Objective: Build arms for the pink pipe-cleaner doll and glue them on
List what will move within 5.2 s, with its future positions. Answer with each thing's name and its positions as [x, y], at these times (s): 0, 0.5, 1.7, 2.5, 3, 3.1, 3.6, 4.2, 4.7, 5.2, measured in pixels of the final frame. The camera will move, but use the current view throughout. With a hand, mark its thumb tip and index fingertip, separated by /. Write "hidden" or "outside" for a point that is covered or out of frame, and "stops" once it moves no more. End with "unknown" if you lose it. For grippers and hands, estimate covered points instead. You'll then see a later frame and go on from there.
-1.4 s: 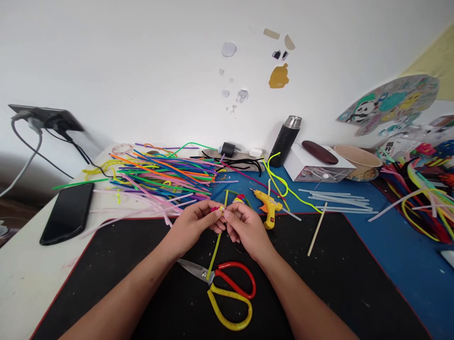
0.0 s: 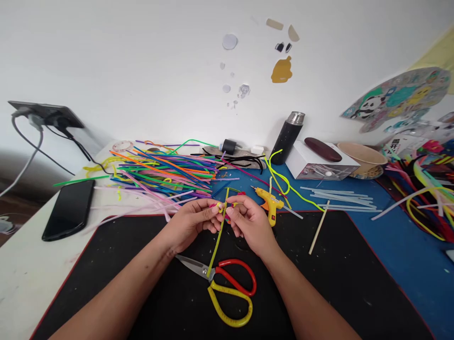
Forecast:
right hand: [226, 207]/[226, 204] [223, 214]/[219, 208] [220, 216]/[216, 208] [220, 215]/[216, 207] [222, 214]/[219, 206] [222, 213]/[219, 206] [222, 213]/[220, 208] [222, 213]/[219, 206] [225, 208]/[222, 207] [224, 210]/[223, 209]

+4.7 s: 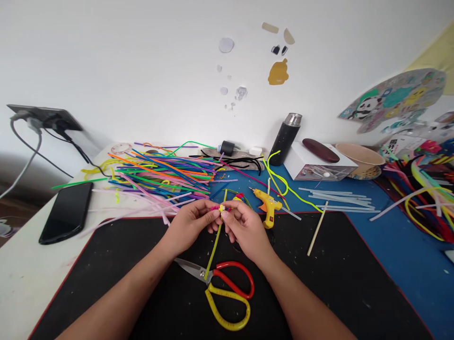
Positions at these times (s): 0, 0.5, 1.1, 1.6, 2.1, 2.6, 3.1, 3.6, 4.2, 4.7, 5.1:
pink and yellow pipe-cleaner doll arm: [219, 208] [220, 209] [221, 211] [214, 205] [196, 193] [199, 194] [187, 185] [185, 184] [185, 184] [187, 185] [193, 189]
left hand: [224, 211]/[222, 213] [224, 212]/[222, 216] [223, 213]/[221, 218] [214, 204]/[215, 206] [197, 195]/[203, 193] [198, 194]/[200, 194] [187, 187]/[188, 188] [183, 184]/[184, 186] [183, 184]/[186, 187] [184, 184]/[187, 187] [192, 188]/[196, 191]
right hand: [223, 210]/[220, 209] [222, 212]/[220, 211] [221, 214]/[220, 211] [220, 213]/[218, 207] [219, 212]/[217, 209] [222, 211]/[219, 210] [234, 202]/[237, 219] [217, 213]/[216, 215] [203, 208]/[203, 206] [200, 205]/[201, 207] [205, 200]/[210, 204]

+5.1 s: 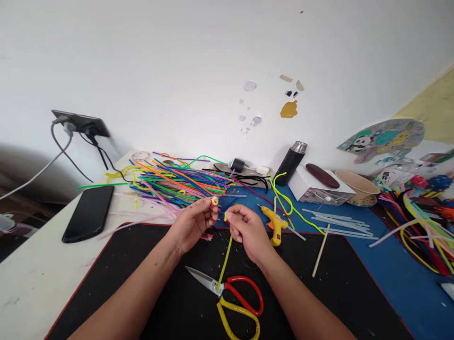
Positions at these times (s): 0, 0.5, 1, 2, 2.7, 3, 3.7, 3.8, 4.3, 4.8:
pink and yellow pipe-cleaner doll arm: [214, 201] [226, 211] [223, 208] [221, 207] [216, 203] [217, 204] [222, 212] [226, 220] [225, 244] [223, 242]
short yellow pipe-cleaner piece: [226, 218] [234, 219] [231, 217] [233, 219] [228, 223] [229, 221] [235, 214] [242, 218] [239, 237] [236, 240]
left hand: [214, 200]/[216, 204] [226, 212]/[226, 212] [222, 207]/[222, 208] [221, 206]/[222, 208] [215, 201]/[217, 204] [217, 202]/[217, 206] [228, 213]/[221, 213] [231, 221]/[225, 219] [222, 238]/[224, 238] [224, 226]/[226, 233]
right hand: [226, 212]/[228, 217] [239, 213]/[237, 217] [237, 214]/[236, 218] [237, 214]/[235, 221] [233, 222]/[233, 222] [231, 223]/[231, 220] [240, 215]/[239, 218] [245, 217]/[246, 222] [245, 237]/[244, 241] [242, 242]/[241, 243]

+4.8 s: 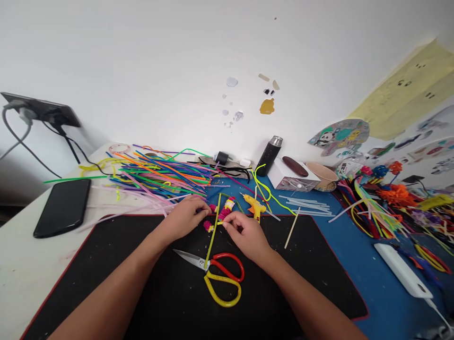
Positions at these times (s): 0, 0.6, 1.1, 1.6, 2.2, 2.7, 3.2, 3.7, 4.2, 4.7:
short yellow pipe-cleaner piece: [220, 223] [217, 223] [216, 227] [215, 227] [219, 223] [220, 221] [221, 221] [217, 211] stops
left hand: [209, 211]/[211, 218] [212, 209]/[209, 213] [207, 199]/[200, 210] [209, 202]/[212, 192] [221, 224]/[216, 227] [221, 222]/[217, 226] [221, 222]/[218, 226] [217, 211]/[213, 217] [215, 209]/[209, 214] [215, 209]/[209, 215]
right hand: [226, 224]/[224, 226] [223, 223]/[222, 225] [222, 226]/[221, 228] [221, 228]/[220, 230] [224, 225]/[222, 227] [224, 223]/[222, 224] [226, 222]/[224, 226] [223, 232]/[220, 228] [224, 287]/[218, 268] [225, 294]/[216, 280]

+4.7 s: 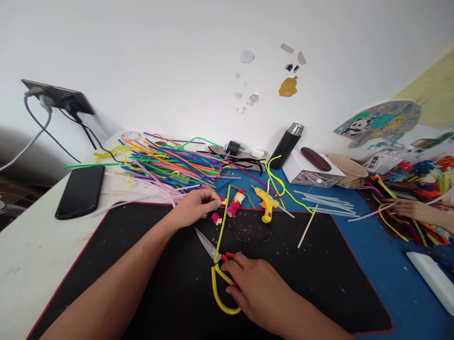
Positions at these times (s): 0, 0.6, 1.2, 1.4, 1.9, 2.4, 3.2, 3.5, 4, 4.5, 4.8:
red and yellow scissors: [220, 266] [222, 291] [237, 209] [235, 203] [234, 215] [229, 220] stops
short yellow pipe-cleaner piece: [223, 203] [222, 199] [206, 178] [202, 175] [206, 177] [211, 183] stops
left hand: [223, 203]/[217, 207] [222, 199]/[216, 204] [207, 177]/[201, 186] [203, 174]/[198, 183] [203, 178]/[200, 185] [206, 184]/[206, 188] [206, 184]/[206, 188] stops
right hand: [231, 288]/[222, 273] [222, 329]/[223, 300] [241, 215]/[228, 207] [248, 200]/[223, 196] [238, 221]/[219, 204] [224, 230]/[217, 209] [217, 236]/[216, 208] [215, 236]/[216, 208] [215, 238]/[215, 208] [215, 236]/[216, 208] [215, 234]/[215, 208]

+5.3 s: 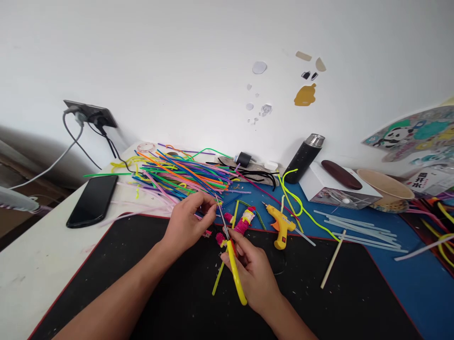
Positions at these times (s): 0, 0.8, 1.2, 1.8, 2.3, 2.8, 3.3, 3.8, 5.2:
red and yellow scissors: [231, 248] [231, 249] [231, 250] [234, 252] [239, 251] [264, 242] [277, 257] [273, 270] [268, 255]
short yellow pipe-cleaner piece: [219, 204] [220, 206] [220, 206] [220, 207] [218, 204] [219, 213] hidden hidden [219, 213]
left hand: [212, 206]/[213, 210] [215, 208]/[215, 212] [212, 209]/[214, 213] [215, 212]/[215, 215] [214, 205]/[213, 210] [218, 212]/[216, 217] [216, 208]/[221, 206] stops
right hand: [220, 252]/[218, 232] [221, 250]/[215, 242] [218, 255]/[217, 236] [218, 250]/[216, 246] [222, 246]/[217, 240] [252, 238]/[249, 230] [274, 261]/[270, 245] [274, 279]/[271, 265] [251, 185]/[248, 185]

